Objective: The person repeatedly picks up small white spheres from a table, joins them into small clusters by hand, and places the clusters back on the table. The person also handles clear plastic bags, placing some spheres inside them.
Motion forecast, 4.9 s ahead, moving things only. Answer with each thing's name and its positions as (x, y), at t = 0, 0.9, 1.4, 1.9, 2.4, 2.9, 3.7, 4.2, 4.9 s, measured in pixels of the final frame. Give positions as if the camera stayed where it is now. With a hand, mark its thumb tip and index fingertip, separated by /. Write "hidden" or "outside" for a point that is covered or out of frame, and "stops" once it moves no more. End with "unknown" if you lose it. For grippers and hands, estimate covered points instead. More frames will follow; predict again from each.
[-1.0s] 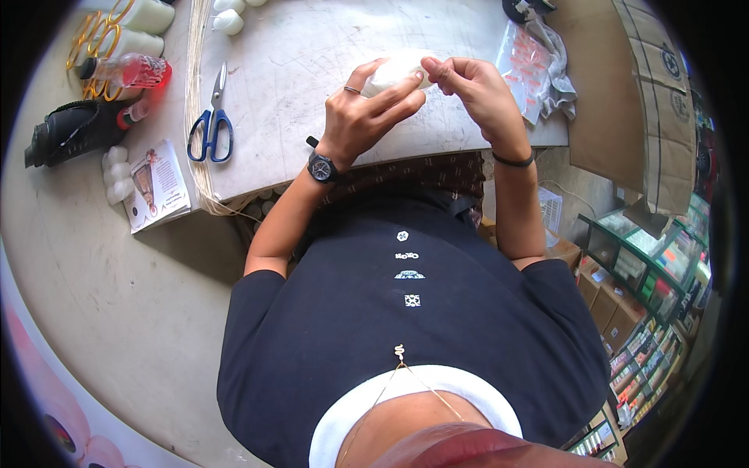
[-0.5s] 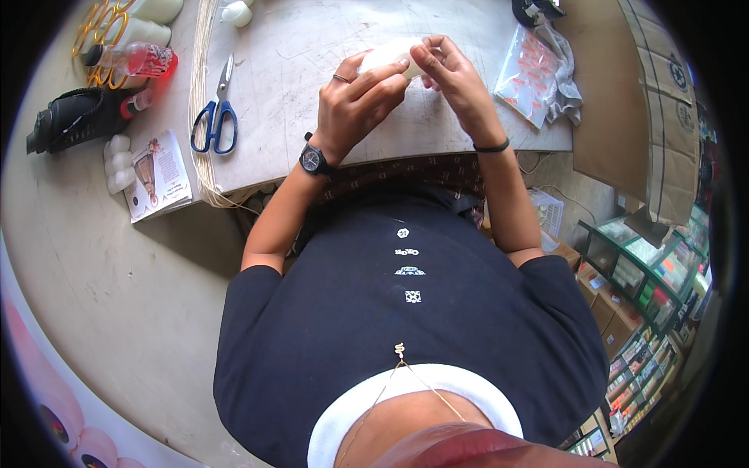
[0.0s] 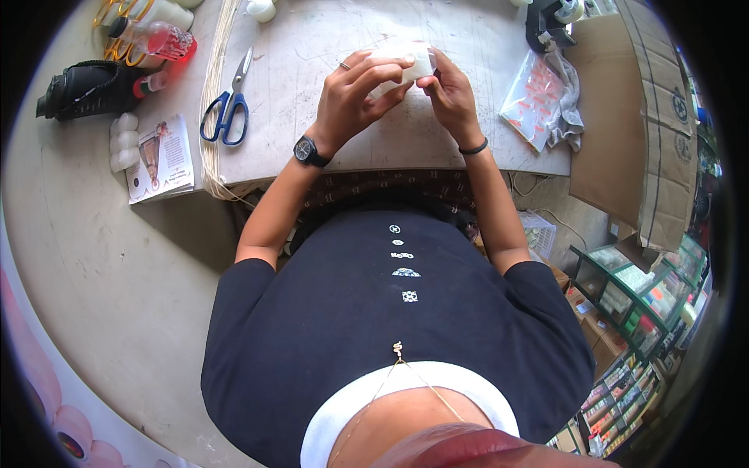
plastic-wrapped bundle of white candles: (400, 63) (396, 71) (394, 76) (399, 76) (401, 75) (397, 77) (401, 75) (405, 85) (412, 90)
left hand: (408, 91)/(402, 76) (401, 100)/(391, 72) (400, 100)/(391, 61) (399, 104)/(395, 74) (402, 100)/(394, 78) (399, 98)/(390, 79) (404, 97)/(396, 78) (415, 110)/(418, 96) (416, 111)/(420, 100)
right hand: (409, 80)/(417, 47) (414, 88)/(409, 47) (406, 90)/(403, 47) (409, 97)/(404, 71) (446, 88)/(454, 54) (571, 34)/(561, 33) (551, 59)/(560, 67) (428, 86)/(419, 92) (428, 88)/(423, 100)

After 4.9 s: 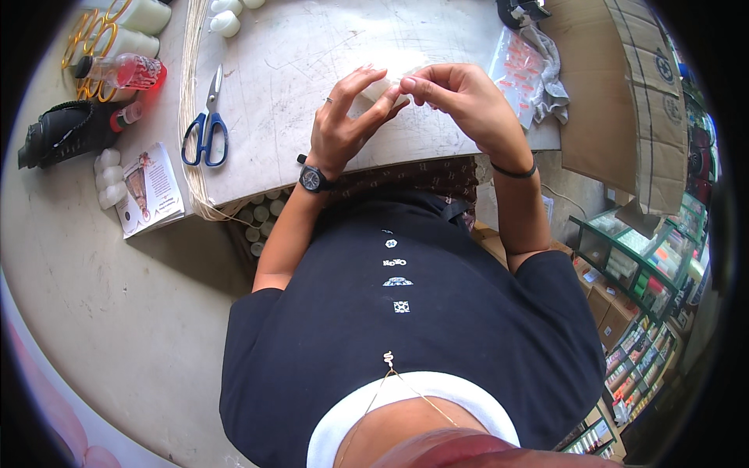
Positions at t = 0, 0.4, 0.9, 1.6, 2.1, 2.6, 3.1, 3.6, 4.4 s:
plastic-wrapped bundle of white candles: (389, 84) (398, 83) (390, 81) (382, 64) (380, 67) (373, 69) (379, 69) (379, 80) (385, 76)
left hand: (396, 106)/(398, 94) (396, 111)/(399, 114) (393, 101)/(360, 85) (392, 110)/(341, 54) (398, 82)/(379, 40) (394, 79)/(371, 37) (399, 85)/(374, 40) (399, 93)/(376, 43) (398, 90)/(390, 51)
right hand: (404, 81)/(401, 94) (406, 93)/(412, 116) (394, 91)/(419, 109) (376, 85)/(406, 32) (542, 23)/(547, 25) outside/(537, 5) (513, 25)/(521, 40) (411, 65)/(395, 76) (413, 81)/(404, 95)

